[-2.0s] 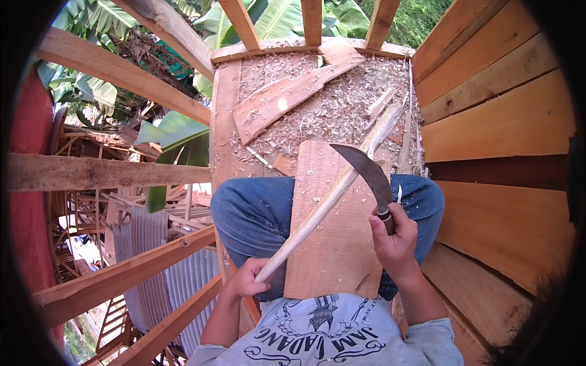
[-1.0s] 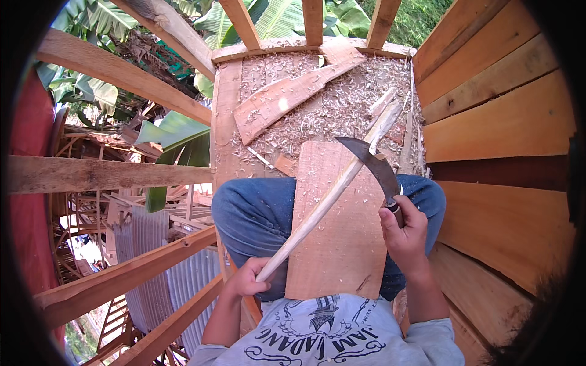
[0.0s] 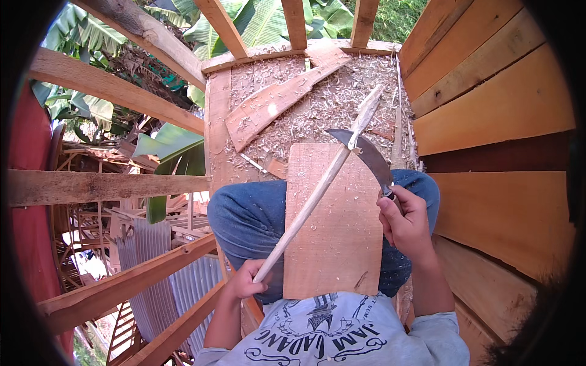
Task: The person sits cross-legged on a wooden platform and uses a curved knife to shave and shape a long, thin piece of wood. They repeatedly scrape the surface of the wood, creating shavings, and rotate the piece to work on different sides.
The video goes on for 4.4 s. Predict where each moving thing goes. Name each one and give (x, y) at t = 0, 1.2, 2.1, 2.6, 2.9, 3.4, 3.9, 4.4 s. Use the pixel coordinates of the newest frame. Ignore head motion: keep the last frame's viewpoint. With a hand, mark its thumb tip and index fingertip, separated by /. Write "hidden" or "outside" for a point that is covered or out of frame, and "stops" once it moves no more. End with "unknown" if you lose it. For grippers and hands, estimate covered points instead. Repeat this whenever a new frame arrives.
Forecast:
curved knife with dark handle: (375, 163) (378, 163) (381, 158) (370, 168) (398, 147) (401, 150) (407, 148) (400, 152)
long thin wooden stick: (321, 188) (321, 186) (323, 192) (332, 199) (343, 200) (350, 204) stops
left hand: (266, 287)/(266, 280) (266, 288)/(267, 280) (269, 288)/(269, 280) (271, 289)/(275, 280) (275, 288)/(285, 275) (273, 288)/(289, 270) stops
right hand: (380, 202)/(376, 203) (384, 197)/(382, 200) (390, 193)/(384, 196) (375, 210)/(375, 207) (407, 182)/(403, 198) (401, 188)/(402, 194) (407, 190)/(403, 200) (409, 184)/(405, 198)

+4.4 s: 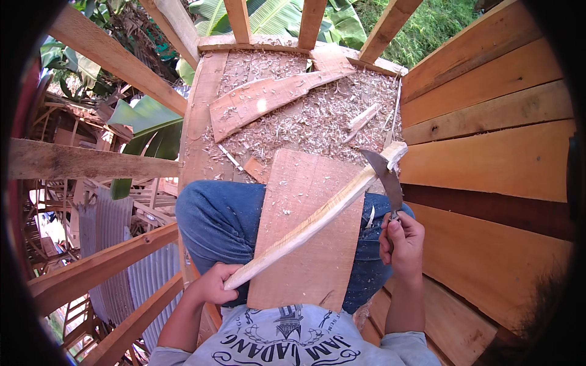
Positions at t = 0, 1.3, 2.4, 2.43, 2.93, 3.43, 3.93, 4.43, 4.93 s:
curved knife with dark handle: (390, 183) (417, 176) (350, 214) (331, 234) (384, 175) (326, 221) (342, 218) (413, 177) (393, 179)
long thin wooden stick: (321, 219) (315, 217) (310, 216) (311, 216) (310, 212) (312, 212) (312, 216) (310, 214) (316, 215)
left hand: (235, 293)/(252, 276) (232, 294)/(248, 282) (229, 294)/(247, 279) (229, 294)/(247, 279) (231, 294)/(247, 279) (231, 294)/(246, 282) (230, 295)/(244, 284) (232, 296)/(237, 287) (231, 295)/(248, 277)
right hand: (393, 217)/(385, 228) (400, 214)/(397, 221) (356, 252)/(355, 259) (347, 259)/(348, 264) (385, 216)/(377, 224) (361, 236)/(358, 242) (360, 246)/(356, 250) (398, 210)/(393, 217) (392, 219)/(381, 229)

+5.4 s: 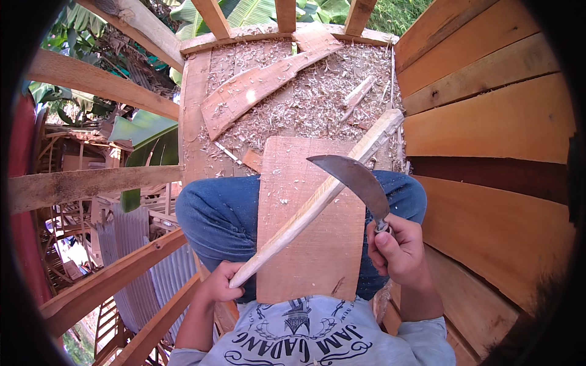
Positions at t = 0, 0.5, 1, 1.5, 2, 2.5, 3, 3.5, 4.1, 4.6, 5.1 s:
curved knife with dark handle: (365, 185) (405, 157) (324, 213) (296, 212) (329, 161) (295, 215) (304, 189) (321, 174) (297, 176) (307, 181) (282, 138)
long thin wooden stick: (320, 199) (308, 192) (268, 213) (277, 214) (283, 215) (287, 216) (284, 211) (288, 211) (279, 207) (277, 209) (266, 204)
left hand: (241, 291)/(253, 276) (245, 289)/(249, 280) (239, 297)/(237, 288) (242, 295)/(240, 288) (245, 294)/(241, 288) (244, 294)/(242, 289) (246, 293)/(242, 289) (246, 292)/(244, 289) stops
right hand: (374, 231)/(374, 242) (392, 203)/(393, 201) (325, 233)/(341, 234) (303, 226)/(327, 228) (329, 183)/(354, 190) (303, 223)/(331, 223) (309, 196)/(339, 196) (318, 189)/(346, 193) (301, 177)/(334, 177) (310, 187)/(342, 192) (283, 150)/(321, 147)

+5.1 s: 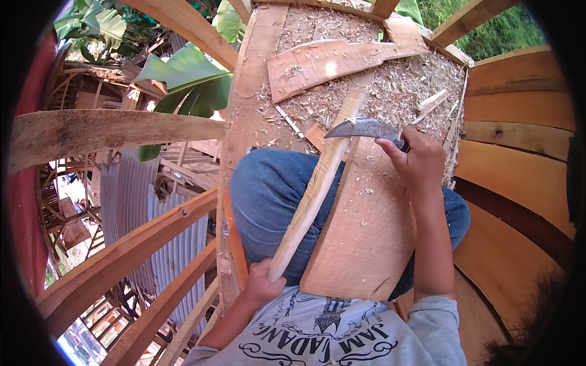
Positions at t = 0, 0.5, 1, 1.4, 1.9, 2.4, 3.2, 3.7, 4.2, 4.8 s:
curved knife with dark handle: (374, 129) (348, 180) (379, 121) (334, 181) (350, 140) (371, 121) (371, 112) (446, 75) (433, 125) (349, 191)
long thin wooden stick: (318, 187) (320, 187) (317, 180) (314, 188) (315, 186) (319, 185) (317, 185) (328, 189) (320, 190) (305, 181)
left hand: (281, 276)/(278, 271) (283, 272)/(278, 268) (282, 272)/(277, 269) (281, 272)/(276, 269) (281, 271)/(276, 269) (282, 271)/(276, 270) (282, 271)/(276, 270) (281, 273)/(275, 270) (273, 276)/(269, 274) (268, 272)/(275, 274)
right hand: (375, 143)/(409, 152) (361, 182)/(392, 185) (375, 145)/(403, 154) (354, 171)/(382, 169) (355, 164)/(381, 160) (370, 150)/(394, 153) (372, 141)/(394, 145) (420, 101)/(424, 125) (426, 147)/(418, 167) (357, 205)/(374, 209)

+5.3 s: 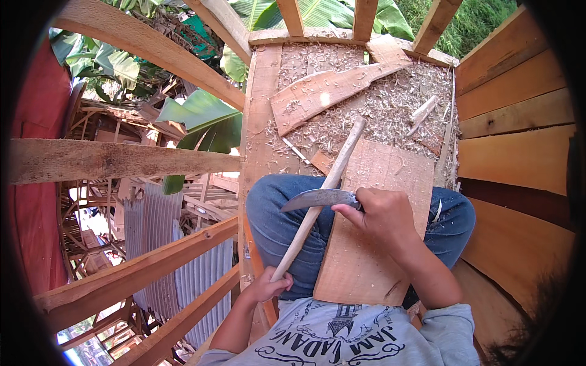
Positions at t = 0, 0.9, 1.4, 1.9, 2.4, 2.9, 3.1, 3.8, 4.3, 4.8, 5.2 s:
curved knife with dark handle: (331, 198) (383, 129) (358, 159) (359, 145) (360, 139) (383, 104) (389, 114) (362, 134) (346, 178) (354, 126) (358, 126)
long thin wooden stick: (318, 203) (325, 203) (320, 200) (322, 197) (324, 194) (321, 197) (333, 199) (317, 196) (319, 195) (316, 192) (319, 187)
left hand: (291, 281)/(289, 288) (288, 285)/(289, 289) (292, 286)/(294, 288) (293, 284)/(295, 287) (294, 284)/(297, 287) (295, 284)/(297, 289) (295, 283)/(298, 288) (297, 281)/(301, 283) (297, 281)/(302, 283) stops
right hand: (349, 192)/(377, 197) (385, 149)/(403, 164) (359, 175)/(388, 184) (359, 164)/(389, 168) (354, 163)/(382, 165) (379, 136)/(400, 145) (394, 130)/(411, 146) (363, 145)/(394, 151) (358, 179)/(387, 180) (351, 137)/(384, 141) (354, 149)/(380, 154)

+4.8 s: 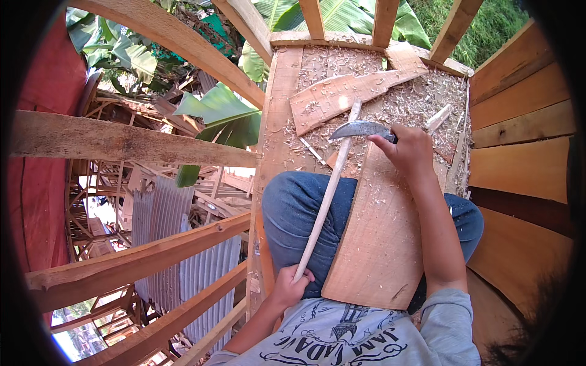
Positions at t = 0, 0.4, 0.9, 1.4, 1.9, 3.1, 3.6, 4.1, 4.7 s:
curved knife with dark handle: (370, 129) (374, 129) (367, 131) (375, 139) (384, 150) (378, 166) (390, 137) (406, 136) (375, 154)
right hand: (367, 139)/(398, 145) (370, 150)/(394, 157) (362, 165)/(384, 165) (377, 150)/(394, 154) (404, 193)/(397, 188) (393, 202)/(392, 187) (406, 172)/(400, 167) (411, 167)/(420, 152) (402, 180)/(397, 176)

